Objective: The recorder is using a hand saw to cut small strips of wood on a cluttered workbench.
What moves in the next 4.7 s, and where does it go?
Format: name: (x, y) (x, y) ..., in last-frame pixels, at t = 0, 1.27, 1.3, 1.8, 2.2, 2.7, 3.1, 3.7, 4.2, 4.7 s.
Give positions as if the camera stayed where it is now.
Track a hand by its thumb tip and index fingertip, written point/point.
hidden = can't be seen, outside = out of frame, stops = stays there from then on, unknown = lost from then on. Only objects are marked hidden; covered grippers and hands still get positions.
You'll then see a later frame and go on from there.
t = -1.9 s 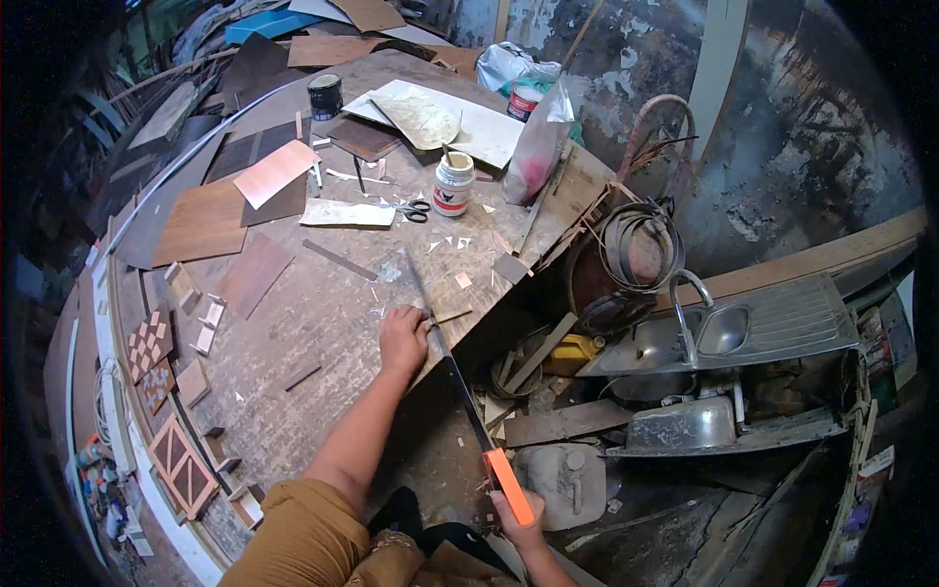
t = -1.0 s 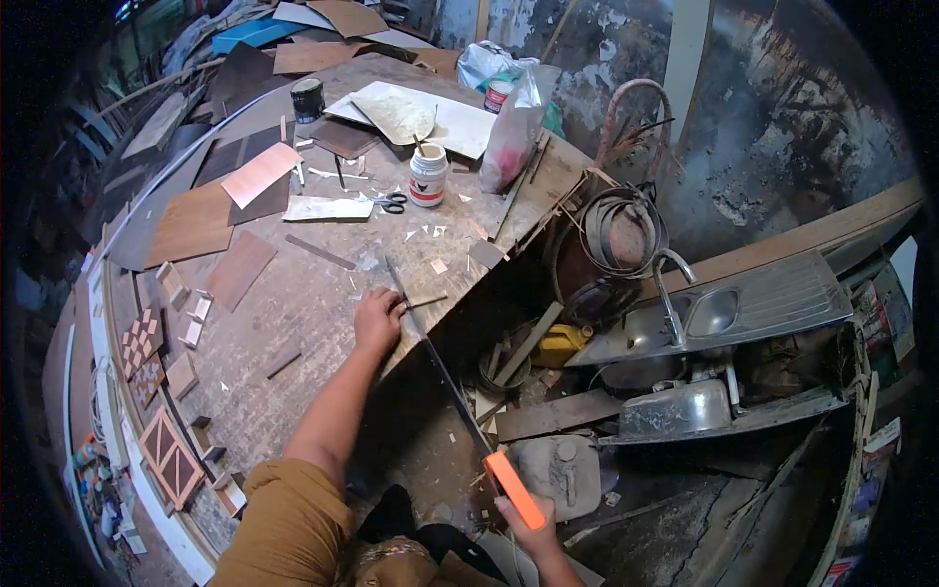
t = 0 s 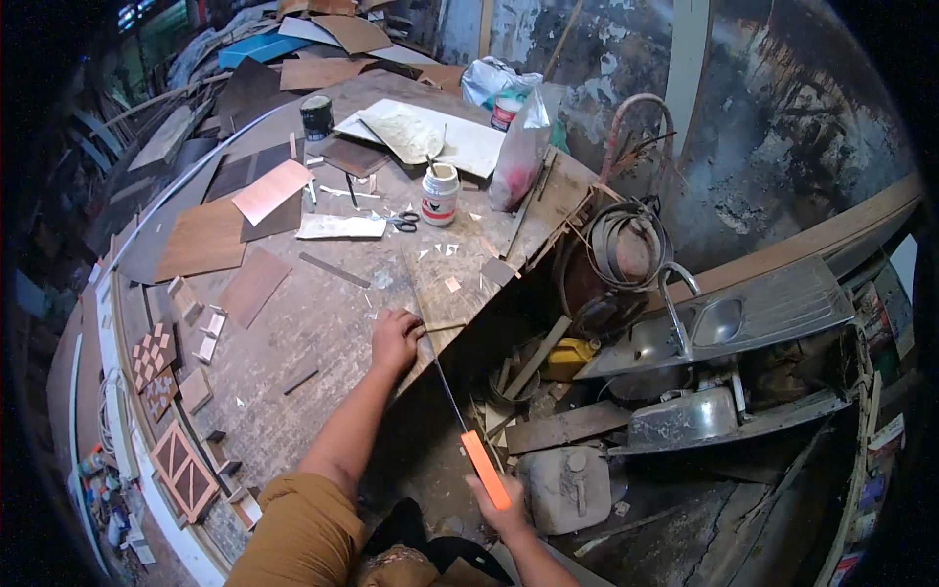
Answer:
hand saw with orange handle: (449, 390) (451, 407) (448, 407) (448, 379) (446, 371) (461, 411) (454, 402) (440, 363) (439, 352) (440, 398)
left hand: (418, 331)/(417, 325) (419, 333)/(417, 327) (419, 331)/(417, 326) (415, 330)/(415, 321) (419, 332)/(417, 326) (414, 329)/(412, 321) (415, 330)/(414, 323) (417, 330)/(416, 322) (425, 342)/(422, 334) (411, 350)/(410, 343)
right hand: (472, 488)/(484, 495) (468, 485)/(474, 488) (469, 491)/(475, 494) (481, 476)/(490, 487) (475, 472)/(486, 481) (498, 513)/(509, 518) (485, 497)/(495, 501) (467, 452)/(477, 458) (459, 440)/(468, 448) (459, 485)/(471, 491)

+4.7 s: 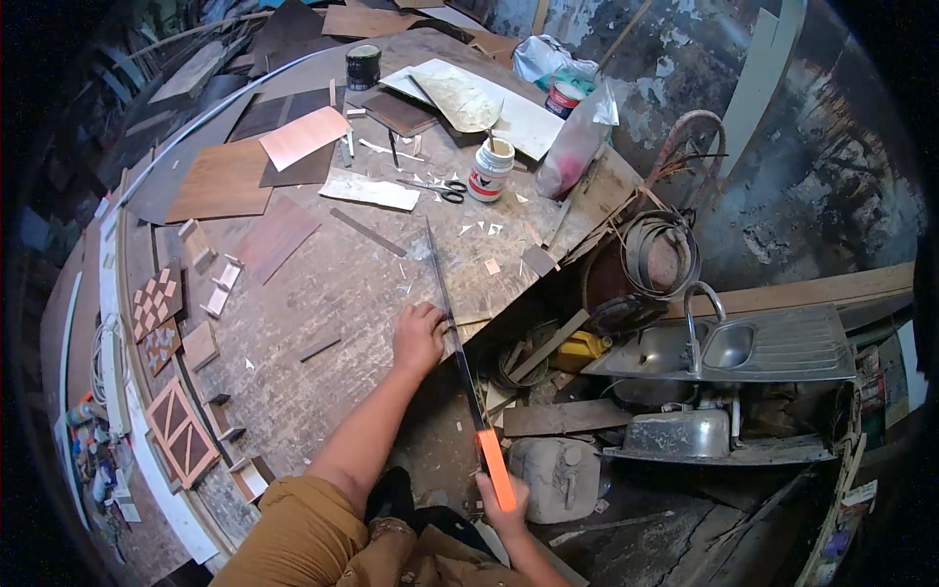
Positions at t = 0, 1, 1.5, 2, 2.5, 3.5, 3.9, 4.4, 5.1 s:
hand saw with orange handle: (468, 382) (482, 386) (481, 361) (473, 326) (473, 333) (483, 353) (480, 348) (483, 378) (492, 386)
light wood strip: (465, 323) (468, 309) (477, 307) (479, 308) (483, 310) (478, 303) stops
left hand: (442, 327)/(443, 318) (445, 315)/(446, 305) (457, 308)/(456, 298) (458, 311)/(455, 304) (458, 314)/(458, 307) (454, 305)/(451, 300) stops
right hand: (475, 473)/(485, 479) (506, 485)/(511, 490) (496, 458)/(503, 468) (486, 420)/(494, 432) (481, 433)/(488, 441) (503, 459)/(511, 466) (497, 451)/(505, 460) (502, 469)/(511, 474) (513, 476)/(522, 483)

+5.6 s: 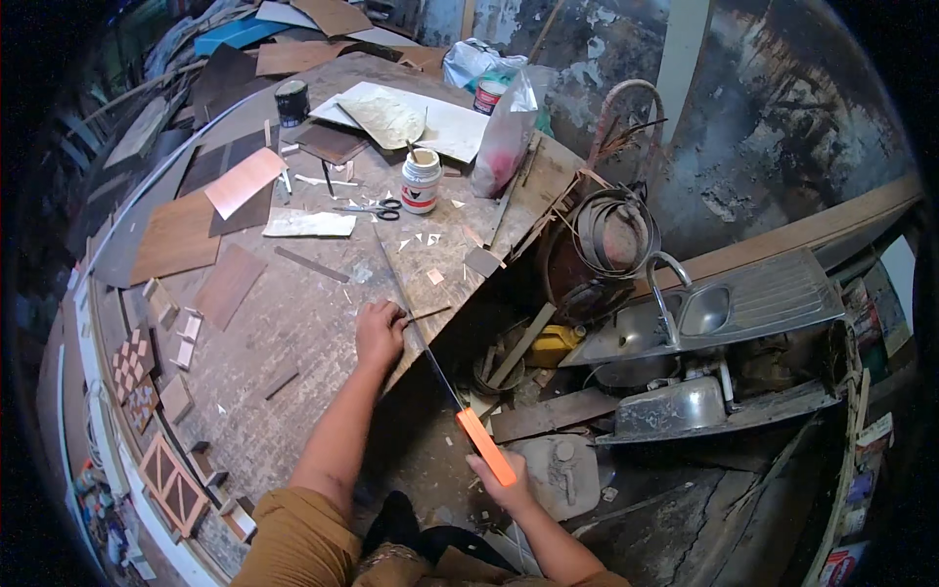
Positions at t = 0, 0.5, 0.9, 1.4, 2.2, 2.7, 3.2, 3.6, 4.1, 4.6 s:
hand saw with orange handle: (436, 367) (445, 396) (441, 393) (435, 370) (425, 351) (428, 362) (429, 365) (432, 359) (437, 375) (395, 320)
light wood strip: (425, 314) (420, 307) (419, 309) (416, 300) (425, 314) (429, 323) (423, 308) (424, 309) (406, 321) (340, 321)
left hand: (404, 323)/(402, 318) (396, 316)/(392, 313) (395, 318)/(392, 313) (393, 313)/(391, 309) (402, 322)/(400, 318) (404, 328)/(403, 324) (401, 321)/(400, 317) (400, 319)/(398, 313) (387, 327)/(383, 321) (327, 345)/(328, 334)
right hand: (473, 467)/(485, 472) (486, 485)/(495, 487) (474, 483)/(482, 484) (470, 461)/(478, 463) (456, 444)/(465, 446) (454, 451)/(464, 456) (459, 457)/(470, 461) (465, 453)/(474, 455) (485, 479)/(492, 483) (428, 422)/(449, 427)

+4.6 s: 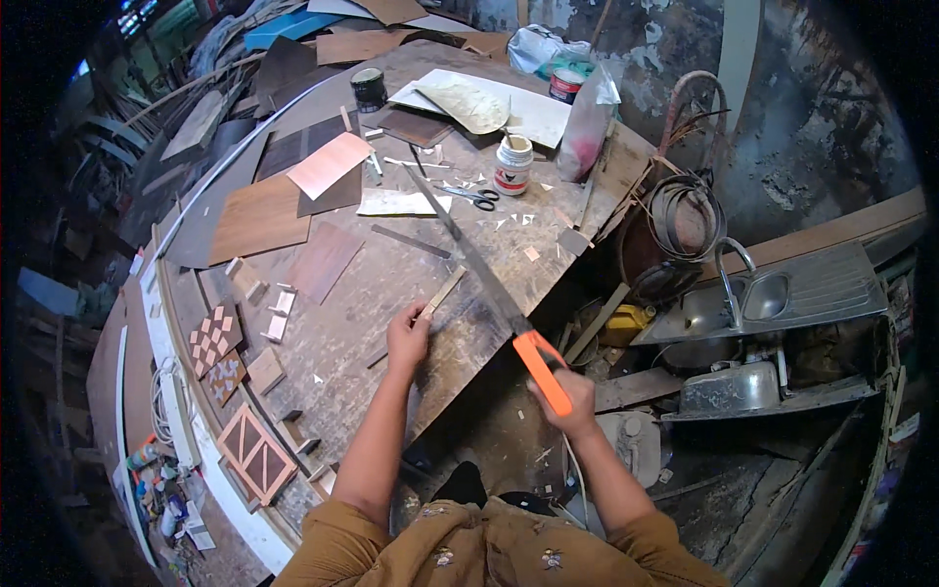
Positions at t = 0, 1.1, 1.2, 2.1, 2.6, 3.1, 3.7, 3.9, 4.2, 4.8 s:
hand saw with orange handle: (496, 293) (449, 247) stops
light wood strip: (442, 293) (485, 389) (490, 393) (565, 398) (523, 371) (428, 309) (398, 279) (380, 286) (373, 276) (446, 260)
short light wood strip: hidden hidden hidden (602, 414) (604, 384) (524, 280) hidden hidden hidden hidden
black-handled scissors: (471, 197) (471, 197) (471, 197) (471, 197) (471, 197) (471, 197) (471, 205) (465, 204) (489, 215) (495, 237)
left hand: (428, 316)/(428, 306) (479, 394)/(480, 383) (485, 400)/(486, 388) (578, 411)/(584, 397) (533, 353)/(555, 345) (449, 302)/(438, 281) (388, 266)/(411, 253) (366, 276)/(387, 253) (368, 261)/(382, 251) (475, 235)/(479, 248)
right hand: (532, 387)/(549, 392) (501, 396)/(498, 382) (508, 399)/(502, 387) (609, 418)/(597, 401) (607, 368)/(598, 352) (527, 286)/(522, 278) (484, 213)/(481, 204) (481, 210)/(479, 203) (503, 218)/(503, 214) (555, 276)/(517, 234)

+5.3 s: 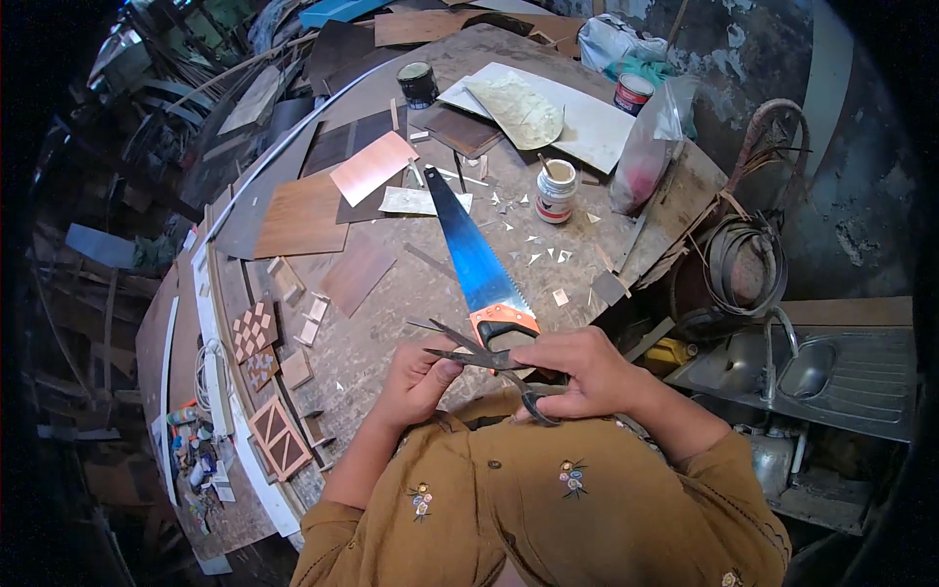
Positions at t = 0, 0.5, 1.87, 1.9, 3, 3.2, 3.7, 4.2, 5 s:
light wood strip: (448, 357) (435, 316) (454, 320) (452, 321) (403, 374) (403, 374) (416, 365) stops
dark wood strip: (421, 326) (421, 326) (421, 326) (421, 326) (419, 328) (424, 349) (426, 358) (422, 355) (418, 354)
black-handled scissors: (490, 360) (531, 301) (486, 244) (487, 244) (527, 228) stops
left hand: (460, 363)/(472, 361) (437, 325)/(458, 315) (451, 319)/(458, 321) (450, 320)/(457, 321) (378, 406)/(382, 401) (380, 409)/(372, 399) (413, 376)/(409, 366) (417, 373)/(409, 358) (417, 371)/(405, 356)
right hand: (535, 409)/(517, 357) (525, 344)/(517, 307) (488, 275)/(484, 251) (497, 272)/(494, 248) (445, 326)/(446, 322) (454, 338)/(451, 332) (457, 351)/(449, 343) (450, 357)/(442, 346) (448, 356)/(440, 347)

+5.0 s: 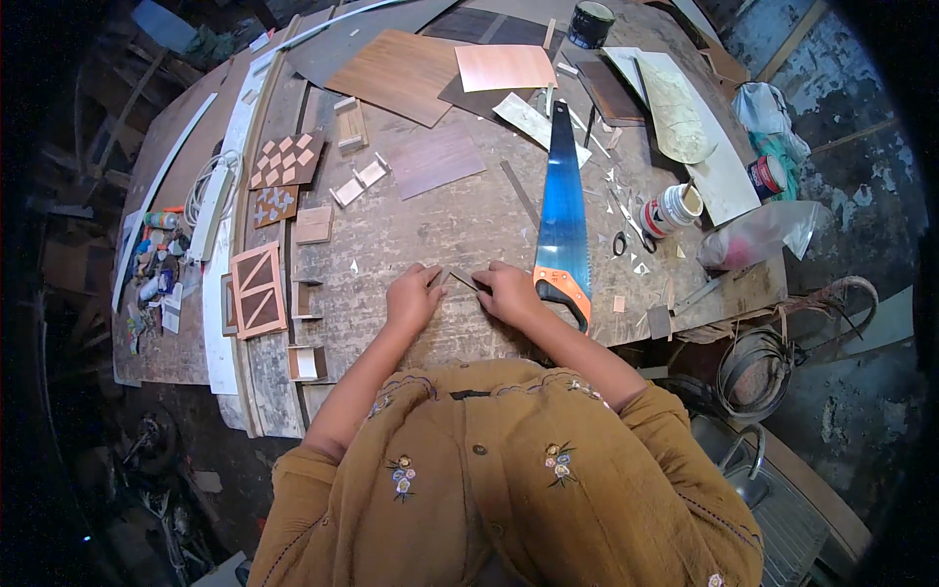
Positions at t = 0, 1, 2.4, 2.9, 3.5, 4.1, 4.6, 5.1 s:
short light wood strip: hidden (418, 316) (418, 316) (418, 316) (420, 312) (458, 316) (447, 309) (456, 307)
left hand: (443, 291)/(438, 270) (429, 278)/(438, 266) (437, 280)/(434, 267) stops
right hand: (482, 293)/(479, 280) (481, 288)/(475, 271) (479, 282)/(475, 271) (463, 306)/(459, 286) (431, 327)/(442, 318) (483, 316)/(481, 302) (471, 307)/(473, 301) (485, 306)/(489, 284)

